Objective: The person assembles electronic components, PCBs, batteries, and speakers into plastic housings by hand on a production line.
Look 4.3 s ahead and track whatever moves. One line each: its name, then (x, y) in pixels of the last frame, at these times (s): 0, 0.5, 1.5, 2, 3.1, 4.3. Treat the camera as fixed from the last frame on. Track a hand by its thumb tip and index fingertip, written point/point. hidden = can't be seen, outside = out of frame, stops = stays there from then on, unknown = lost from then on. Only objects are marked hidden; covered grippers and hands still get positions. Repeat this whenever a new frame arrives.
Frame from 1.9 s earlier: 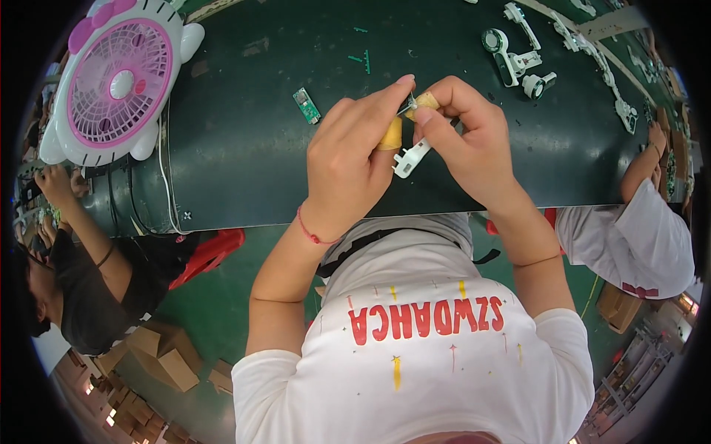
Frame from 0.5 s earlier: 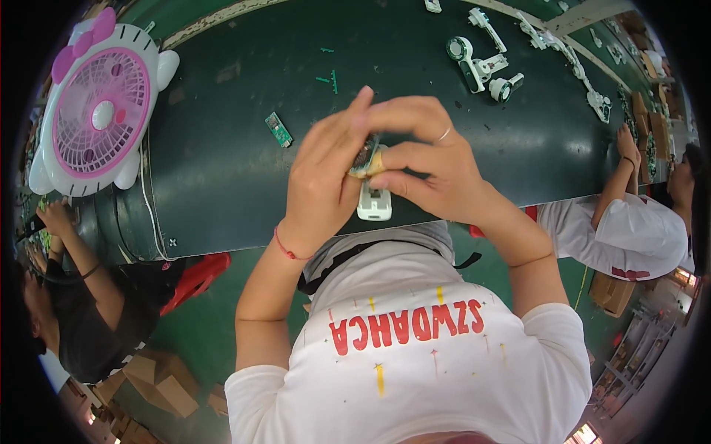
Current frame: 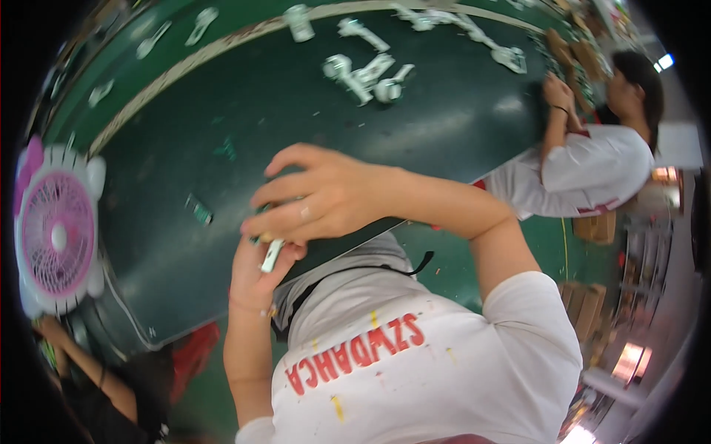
white plastic fan housing: (272, 251) (262, 189) (283, 169) (237, 195) outside hidden
small green circuit board: (273, 196) (284, 172) (269, 205) (258, 204) hidden hidden
left hand: (254, 211)/(277, 201) (239, 186)/(220, 151) (243, 186)/(221, 146) (233, 197)/(203, 165) (249, 173)/(242, 146) (295, 205)/(278, 170)
right hand: (293, 234)/(264, 227) (299, 180)/(274, 167) (271, 196)/(267, 174) (260, 211)/(265, 185) outside (326, 187)/(318, 176)

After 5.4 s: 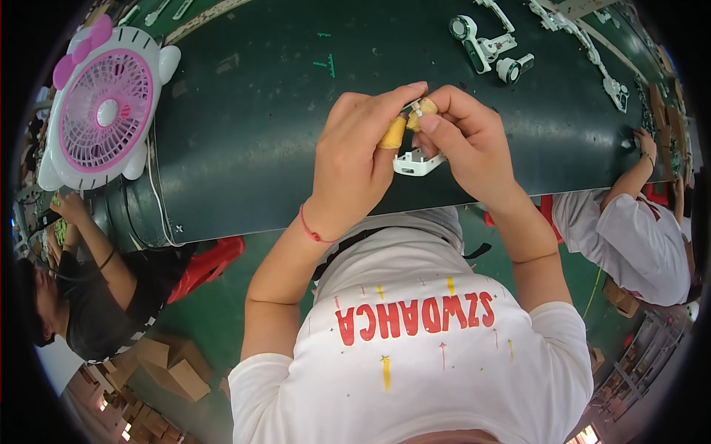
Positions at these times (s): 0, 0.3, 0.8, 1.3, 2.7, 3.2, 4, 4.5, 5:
white plastic fan housing: (419, 160) (419, 171) (428, 179) (560, 172) (474, 110) (457, 108) (452, 102) (441, 120) (435, 114)
small green circuit board: (409, 107) (411, 113) (422, 125) (561, 132) (438, 72) (424, 77) (418, 74) (412, 97) (404, 94)
shallow cardboard box: hidden hidden (590, 102) (590, 102) (223, 77) (163, 67) (185, 26) (152, 55) hidden
pile of green circuit boards: hidden hidden (600, 96) (600, 96) (227, 63) (235, 60) (267, 80) stops
left hand: (389, 127)/(420, 91) (384, 131)/(418, 91) (393, 144)/(427, 102) (517, 118)/(564, 78) (176, 82)/(182, 67) (160, 78)/(139, 53) (169, 79)/(176, 25) (159, 124)/(164, 76) unknown
right hand: (421, 119)/(416, 124) (421, 122)/(420, 133) (428, 129)/(425, 140) (577, 150)/(572, 148) (478, 75)/(458, 71) (459, 79)/(437, 76) (457, 74)/(434, 71) (443, 96)/(429, 94) (434, 89)/(423, 90)

